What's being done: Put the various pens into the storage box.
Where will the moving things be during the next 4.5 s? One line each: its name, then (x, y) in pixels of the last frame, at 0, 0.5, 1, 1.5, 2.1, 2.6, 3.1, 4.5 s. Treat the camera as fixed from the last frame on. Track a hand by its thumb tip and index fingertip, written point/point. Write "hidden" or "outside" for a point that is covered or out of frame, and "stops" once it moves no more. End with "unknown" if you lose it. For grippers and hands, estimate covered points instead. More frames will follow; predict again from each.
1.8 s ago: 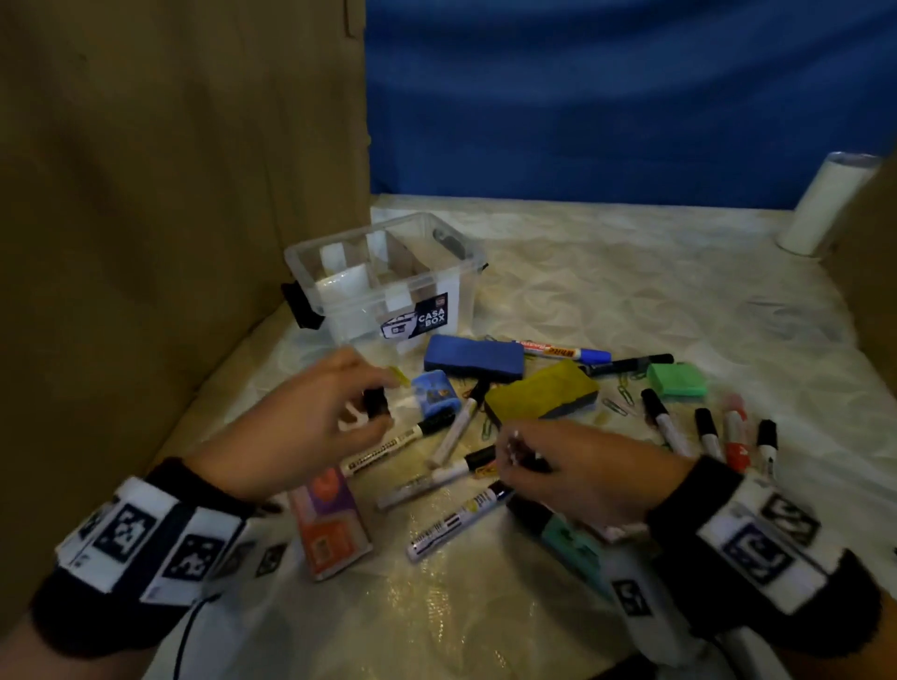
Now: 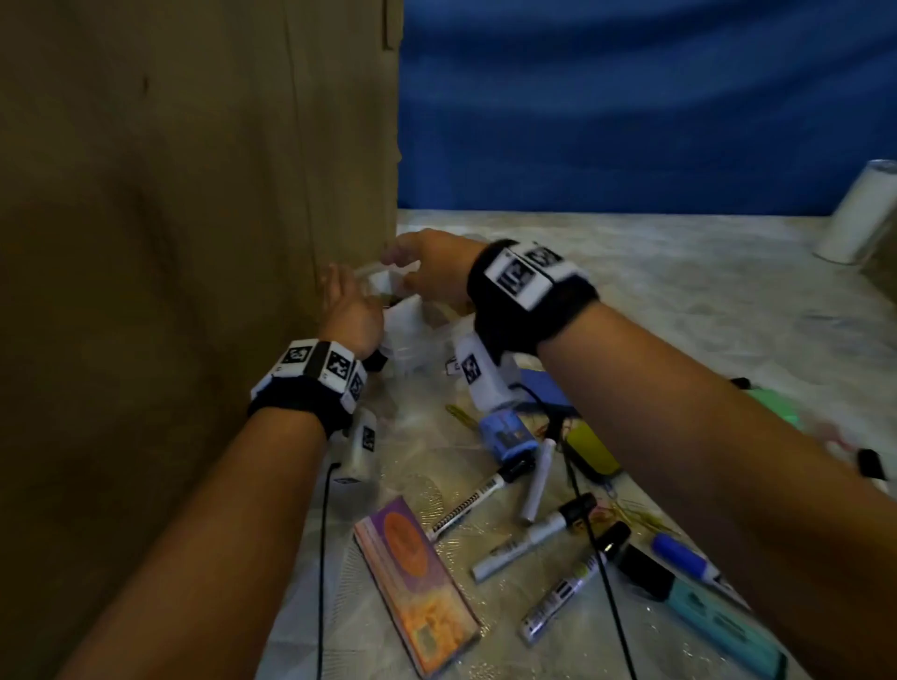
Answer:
plain white marker with black cap: (541, 472) (541, 472) (541, 472) (541, 472) (558, 431) (552, 438) (505, 415) hidden
white marker with black cap: (533, 537) (533, 537) (567, 513) (565, 487) (556, 439) (549, 454) (487, 447) hidden
black-capped marker with printed label: (575, 582) (575, 582) (570, 602) (739, 504) (764, 473) (733, 460) (495, 266) hidden
left hand: (367, 296)/(344, 268) (417, 302)/(414, 274) (555, 506)/(548, 501) (570, 511)/(554, 488) (542, 453)/(518, 429) (549, 476)/(522, 463) (477, 468)/(472, 481) (509, 236)/(510, 236)
right hand: (403, 273)/(388, 256) (611, 488)/(611, 486) (607, 553)/(582, 550) (732, 459)/(720, 453) (754, 499)/(742, 510) (728, 458)/(730, 464) (498, 272)/(502, 268) (558, 324)/(538, 266)

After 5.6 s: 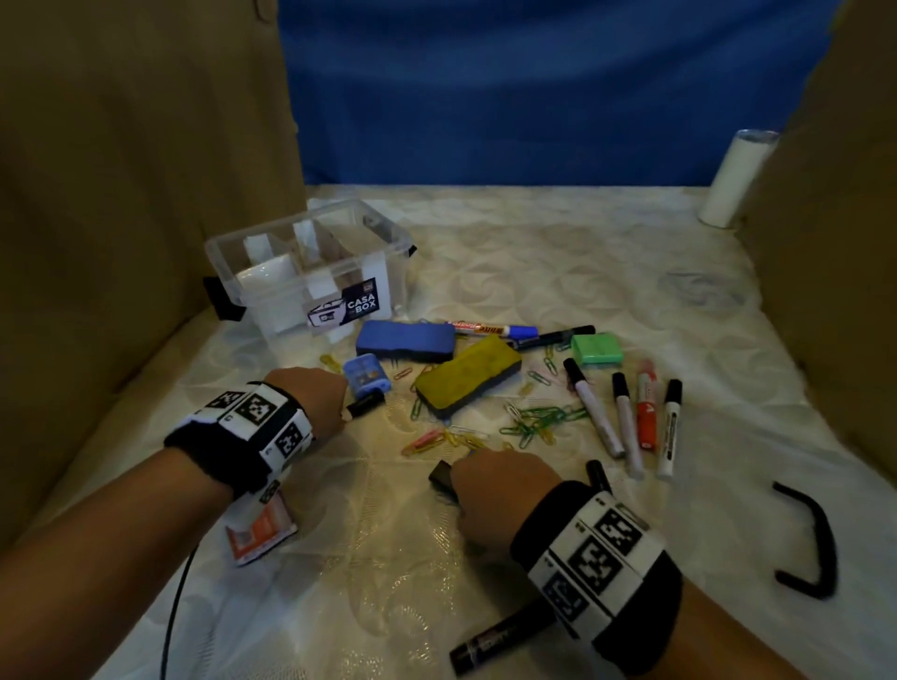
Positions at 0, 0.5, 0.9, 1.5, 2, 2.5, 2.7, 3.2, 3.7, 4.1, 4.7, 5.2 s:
white marker with black cap and patterned label: (359, 408) (366, 320) (349, 183) hidden hidden hidden hidden hidden hidden hidden hidden hidden
teal highlighter: (446, 482) (452, 484) (461, 430) (463, 394) (359, 233) hidden hidden hidden hidden hidden hidden hidden
white marker with blue cap and blue end: (502, 467) (502, 467) (502, 467) (502, 467) (502, 467) (502, 467) (502, 467) (526, 490) (454, 416) (375, 300) (363, 251) hidden
thick black marker: (502, 638) (502, 638) (502, 638) (502, 638) (502, 638) (502, 638) (502, 638) (520, 626) (545, 390) (533, 319) (523, 285) (454, 292)
left hand: (343, 411)/(332, 406) (362, 339)/(365, 320) (369, 216)/(362, 216) (305, 259)/(291, 241) (304, 269)/(294, 254) (305, 267)/(295, 268) (322, 281)/(302, 243) (520, 495)/(538, 477) (436, 422)/(449, 406) (381, 323)/(381, 332) (354, 232)/(385, 233) (274, 253)/(273, 236)
right hand: (462, 495)/(457, 477) (466, 507)/(456, 453) (466, 424)/(457, 402) (467, 391)/(440, 366) (351, 238)/(363, 229) (439, 290)/(419, 269) (525, 349)/(509, 339) (540, 618)/(511, 581) (506, 452)/(512, 427) (498, 371)/(483, 357) (495, 350)/(480, 338) (470, 339)/(439, 315)

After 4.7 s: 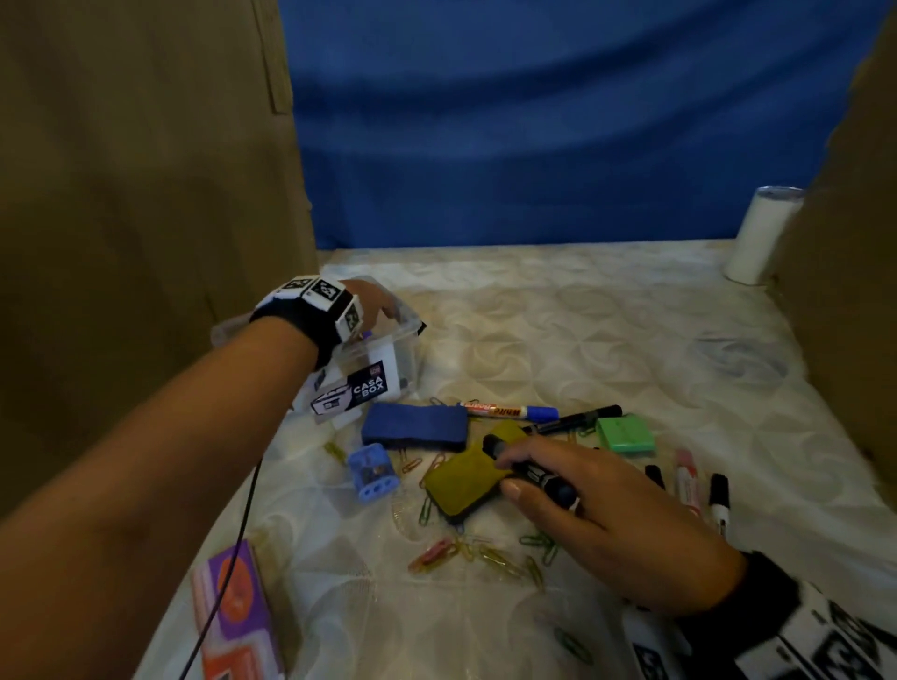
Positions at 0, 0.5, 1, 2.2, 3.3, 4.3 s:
thick black marker: (533, 472) (456, 442) (336, 310) hidden hidden hidden
blue-capped marker with orange label: (510, 411) (510, 411) (510, 411) (510, 411) (444, 372) (308, 439)
slim black marker: (577, 419) (577, 419) (577, 419) (577, 419) (575, 374) (365, 304)
left hand: (359, 314)/(392, 312) (275, 341)/(276, 321) (267, 349)/(273, 333) (464, 389)/(474, 364) (431, 381)/(419, 397) (294, 460)/(311, 438)
right hand: (506, 485)/(489, 458) (479, 453)/(444, 422) (365, 315)/(353, 308) (587, 393)/(573, 395) (576, 364)/(587, 346) (383, 311)/(382, 315)

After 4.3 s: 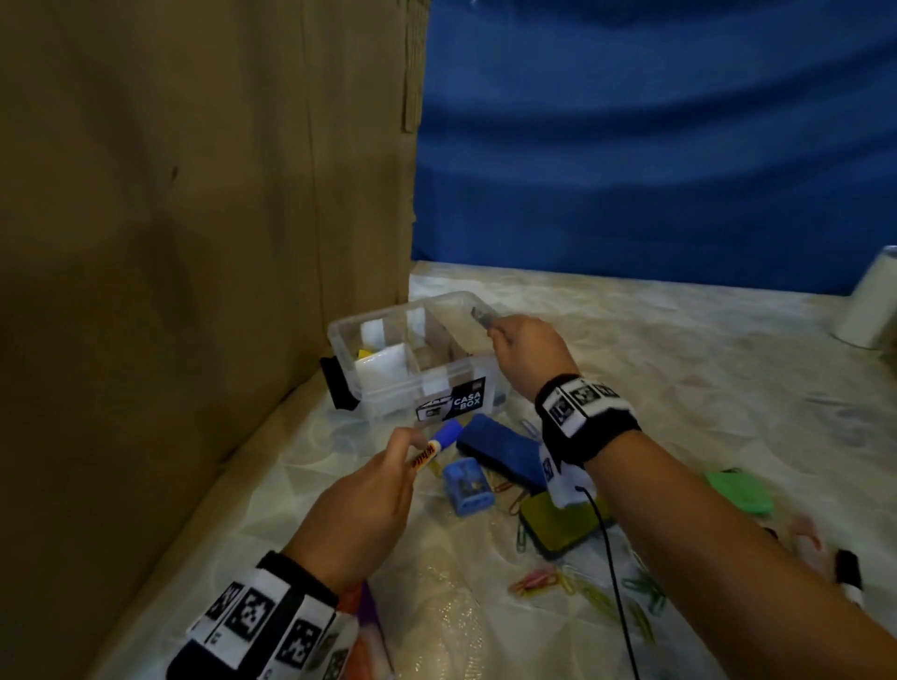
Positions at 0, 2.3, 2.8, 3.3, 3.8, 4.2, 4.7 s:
white marker with black cap: hidden (786, 627) (717, 508) hidden hidden hidden hidden
white marker with black cap: hidden (770, 595) (732, 506) (637, 439) (670, 449) (602, 429) (461, 319)
left hand: (419, 465)/(435, 445) (712, 562)/(694, 550) (659, 476)/(625, 490) (499, 306)/(495, 318) (484, 328)/(481, 330) (391, 356)/(380, 341) (377, 361)/(366, 338)
right hand: (497, 329)/(491, 333) (768, 596)/(770, 564) (737, 522)/(768, 550) (656, 453)/(660, 450) (702, 471)/(694, 461) (624, 456)/(615, 440) (470, 326)/(481, 315)

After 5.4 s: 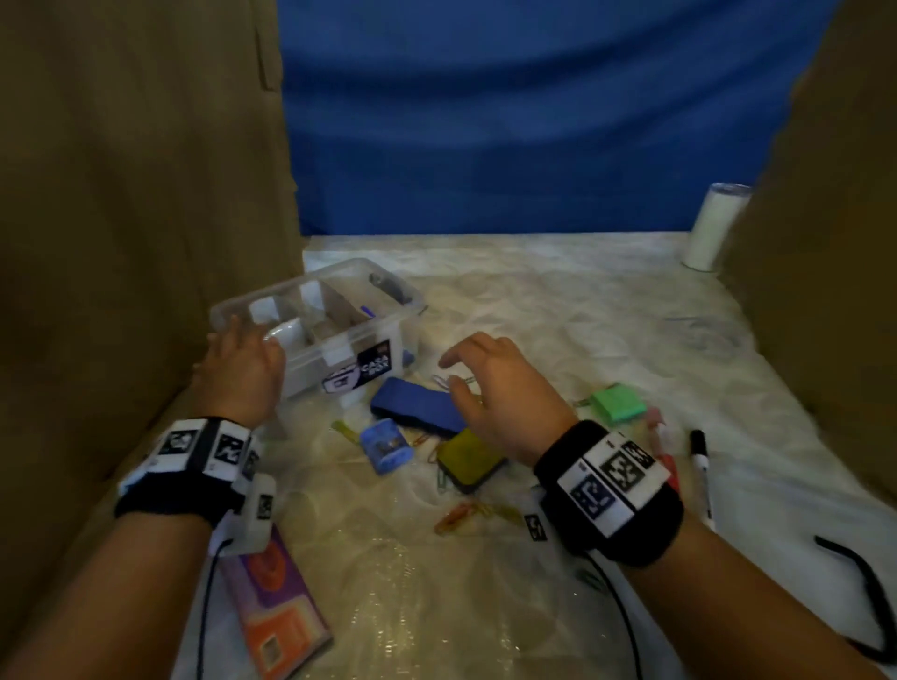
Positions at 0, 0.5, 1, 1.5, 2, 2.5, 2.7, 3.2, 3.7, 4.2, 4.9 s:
red marker: (663, 449) (663, 449) (663, 449) (663, 449) (689, 435) (626, 344) (623, 348) (483, 337) (352, 296) (366, 306) hidden
whiteboard marker with black cap and lettering: (702, 475) (702, 475) (688, 477) (646, 404) (651, 373) (637, 340) (635, 345) (498, 332) (353, 279) (354, 276) (360, 304)
pale marker with black cap: (668, 608) (668, 608) (685, 650) (600, 526) (403, 297) hidden hidden hidden hidden hidden hidden
left hand: (268, 342)/(266, 326) (517, 404)/(512, 374) (684, 601)/(688, 595) (599, 509)/(607, 494) (389, 298)/(390, 285) (360, 295)/(380, 312) (352, 282)/(362, 276) (255, 332)/(251, 318) (258, 339)/(240, 305) stops
right hand: (450, 377)/(440, 362) (690, 434)/(707, 445) (682, 469)/(705, 480) (655, 417)/(676, 409) (652, 398)/(673, 421) (630, 359)/(634, 363) (630, 367)/(637, 374) (495, 351)/(507, 366) (350, 295)/(379, 293) (368, 291)/(388, 267) (370, 288)/(375, 288)

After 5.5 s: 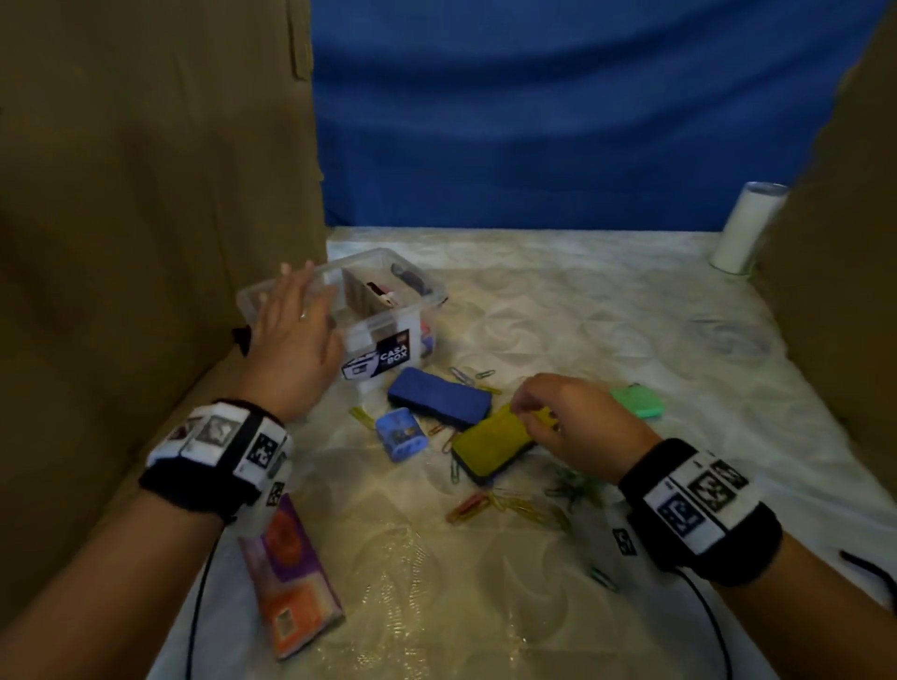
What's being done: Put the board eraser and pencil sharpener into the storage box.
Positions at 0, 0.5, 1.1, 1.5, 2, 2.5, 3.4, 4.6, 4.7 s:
blue board eraser: (439, 397) (463, 404) (464, 406) (449, 347) (436, 342) (459, 342) (474, 343) (467, 355) (465, 353)
yellow board eraser: (496, 440) (478, 447) (580, 393) (605, 377) (584, 401) (497, 432) (513, 409) (510, 455) (519, 463)
left hand: (339, 324)/(337, 280) (442, 404)/(470, 370) (454, 414)/(471, 378) (467, 353)/(460, 308) (437, 324)/(450, 308) (463, 333)/(477, 325) (480, 349)/(490, 345) (465, 330)/(479, 320) (461, 330)/(470, 315)
right hand: (521, 414)/(511, 409) (506, 472)/(483, 414) (565, 416)/(581, 378) (610, 366)/(588, 386) (563, 409)/(577, 374) (498, 463)/(478, 353) (517, 453)/(509, 376) (516, 496)/(504, 423) (527, 500)/(519, 435)

